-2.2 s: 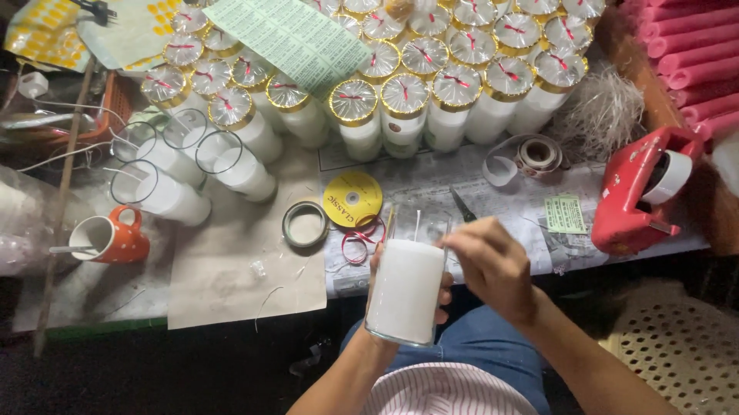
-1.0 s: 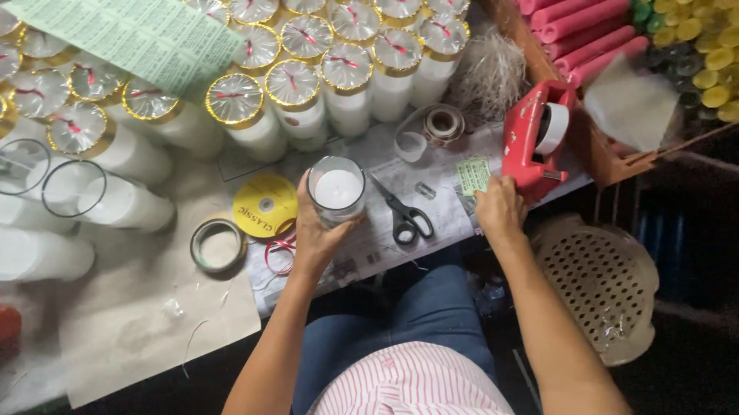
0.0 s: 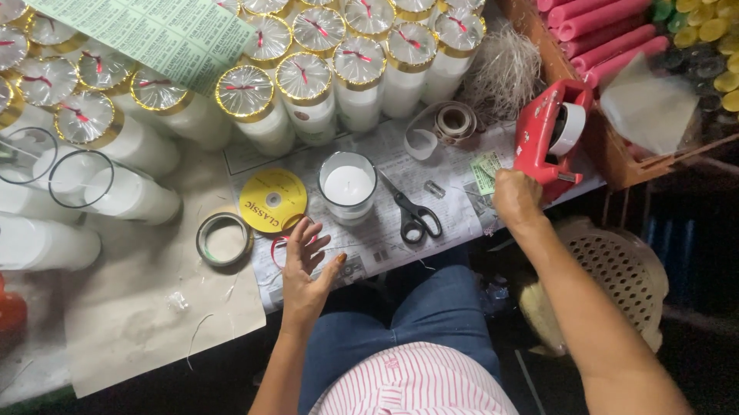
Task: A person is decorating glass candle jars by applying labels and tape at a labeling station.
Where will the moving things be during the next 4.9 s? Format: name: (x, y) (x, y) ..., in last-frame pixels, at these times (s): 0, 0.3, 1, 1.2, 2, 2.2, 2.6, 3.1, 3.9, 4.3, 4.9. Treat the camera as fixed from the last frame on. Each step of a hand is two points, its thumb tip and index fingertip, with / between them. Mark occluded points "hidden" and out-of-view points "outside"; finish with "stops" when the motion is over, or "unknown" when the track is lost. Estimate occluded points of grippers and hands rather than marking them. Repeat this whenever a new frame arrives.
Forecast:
glass jar with white candle: (348, 189) (348, 189) (348, 189) (348, 189) (352, 193) (353, 195) (351, 198) (342, 207) (352, 203) (352, 207) (345, 214)
small green paper label: (487, 173) (486, 169) (355, 282) (410, 237) (333, 255) (330, 254) (339, 248) (358, 247) (350, 252) (319, 285) (321, 269)
left hand: (345, 260)/(303, 218) (349, 262)/(321, 230) (375, 255)/(374, 252) (363, 230)/(312, 189) (330, 213)/(344, 178) (360, 228)/(344, 186) (364, 227)/(345, 194) (364, 237)/(334, 191) (371, 237)/(348, 201) (372, 245)/(345, 205) (342, 234)/(341, 203)
right hand: (503, 187)/(502, 187) (498, 177)/(496, 180) (405, 241)/(397, 232) (448, 213)/(447, 205) (380, 209)/(385, 205) (379, 210)/(383, 207) (391, 207)/(395, 200) (568, 170)/(571, 169) (454, 221)/(448, 223) (383, 232)/(394, 233) (472, 217)/(475, 210)

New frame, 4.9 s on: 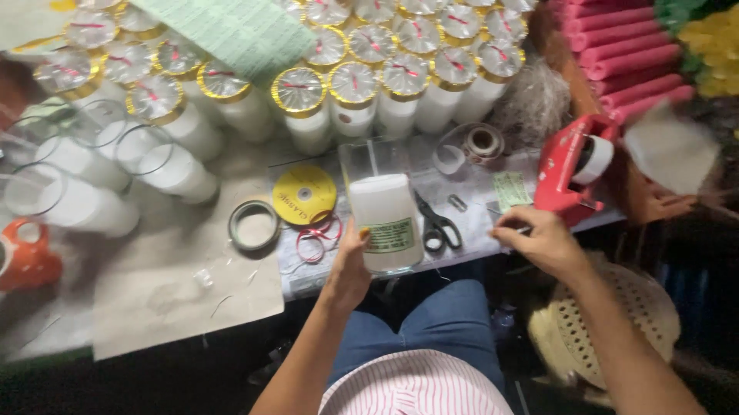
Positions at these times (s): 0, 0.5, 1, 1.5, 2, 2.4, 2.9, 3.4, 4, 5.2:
glass jar with white candle: (382, 210) (381, 204) (384, 202) (392, 203) (388, 209) (374, 210) (372, 183) (383, 174) stops
small green paper label: (389, 236) (394, 227) (408, 220) (432, 212) (437, 211) (416, 210) hidden hidden hidden hidden
left hand: (380, 227)/(379, 199) (375, 229)/(379, 193) (398, 232)/(376, 195) (426, 235)/(394, 190) (419, 245)/(366, 195) (400, 240)/(364, 198) (395, 213)/(363, 170) (398, 251)/(380, 244) (463, 152)/(457, 158) (475, 141)/(484, 128)
right hand: (497, 231)/(500, 225) (592, 199)/(593, 199) (583, 222)/(584, 224) (458, 255)/(455, 261) (428, 234)/(431, 246) (399, 231)/(414, 244) (480, 187)/(481, 186) (447, 164)/(458, 164) (460, 187)/(459, 189) (489, 135)/(488, 132)

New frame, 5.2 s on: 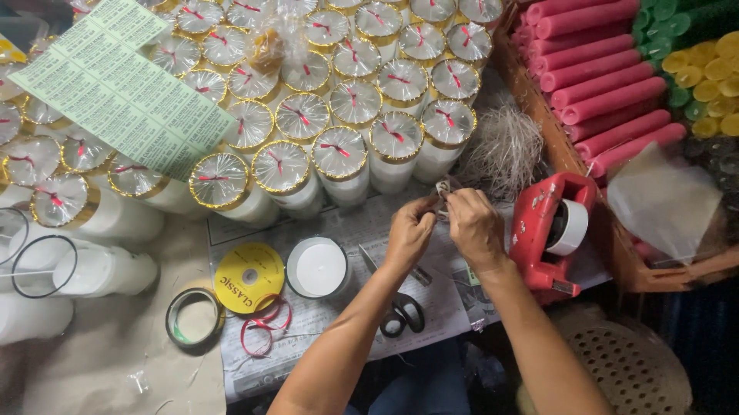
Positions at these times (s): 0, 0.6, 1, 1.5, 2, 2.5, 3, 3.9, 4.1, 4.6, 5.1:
glass jar with white candle: (319, 269) (319, 269) (319, 269) (319, 269) (319, 269) (319, 269) (319, 269) (319, 269) (324, 266) (338, 315) (329, 326)
roll of round stickers: (446, 196) (443, 204) (440, 211) stops
small round sticker: hidden hidden hidden (444, 306) (426, 308) (409, 310) (372, 326) (398, 318) (399, 317) (339, 302) (334, 304)
left hand: (432, 212)/(442, 195) (433, 224)/(428, 206) (386, 313)/(401, 282) (377, 339)/(381, 327) (388, 331)/(390, 321) (368, 334)/(370, 324) (364, 340)/(363, 329) (322, 322)/(283, 266) (343, 297)/(310, 227) (298, 279)/(343, 266) (293, 292)/(336, 282)
right hand: (448, 205)/(447, 201) (468, 210)/(459, 203) (422, 304)/(411, 295) (448, 307)/(439, 298) (408, 319)/(413, 314) (417, 314)/(414, 313) (383, 327)/(381, 323) (404, 324)/(403, 319) (408, 319)/(406, 316) (349, 298)/(349, 303) (345, 302)/(344, 304)

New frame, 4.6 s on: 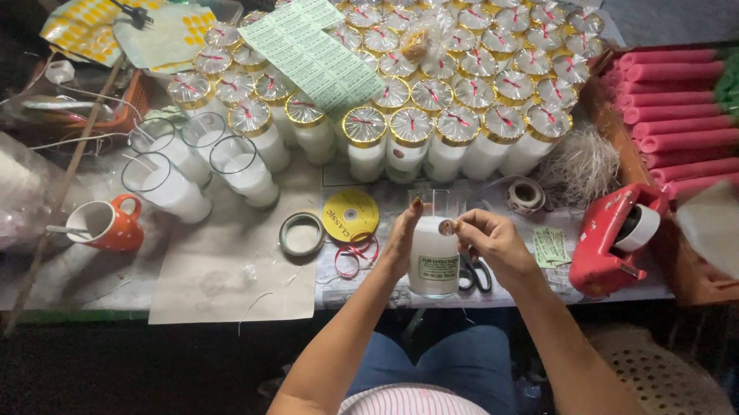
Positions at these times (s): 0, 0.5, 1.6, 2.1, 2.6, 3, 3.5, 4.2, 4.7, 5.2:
glass jar with white candle: (435, 246) (432, 246) (435, 224) (428, 215) (424, 221) stops
roll of gold tape: (301, 235) (301, 235) (301, 235) (305, 233) (314, 253) (387, 287) (407, 293) (406, 278) (398, 280) (409, 280)
left hand: (419, 202)/(444, 211) (421, 204)/(440, 218) (432, 206)/(441, 186) (312, 244)/(313, 230) (305, 269)/(312, 260) (377, 294)/(387, 288) (400, 295)/(407, 287) (423, 296)/(418, 289) (418, 294)/(410, 287) (419, 295)/(420, 285)
right hand: (457, 224)/(453, 230) (452, 227)/(448, 231) (431, 232)/(458, 190) (412, 235)/(448, 190) (432, 259)/(453, 227) (413, 285)/(402, 273) (431, 293)/(425, 284) (439, 281)/(431, 270) (433, 275)/(429, 273) (445, 264)/(442, 263)

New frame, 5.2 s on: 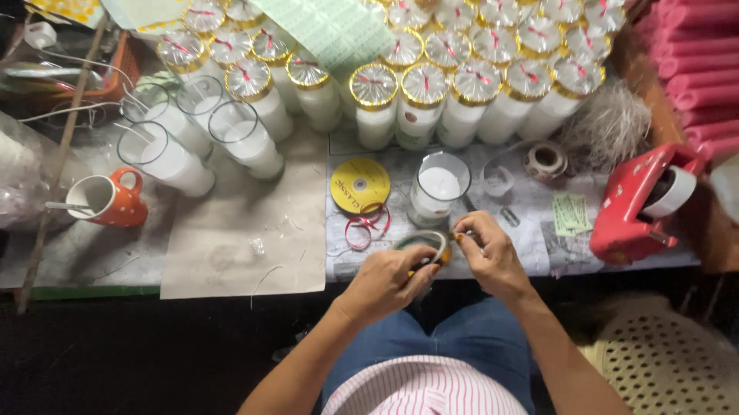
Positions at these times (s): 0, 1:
roll of gold tape: (423, 251) (371, 183)
left hand: (433, 267)/(434, 256) (401, 205)/(386, 205)
right hand: (459, 233)/(457, 233) (480, 204)/(482, 207)

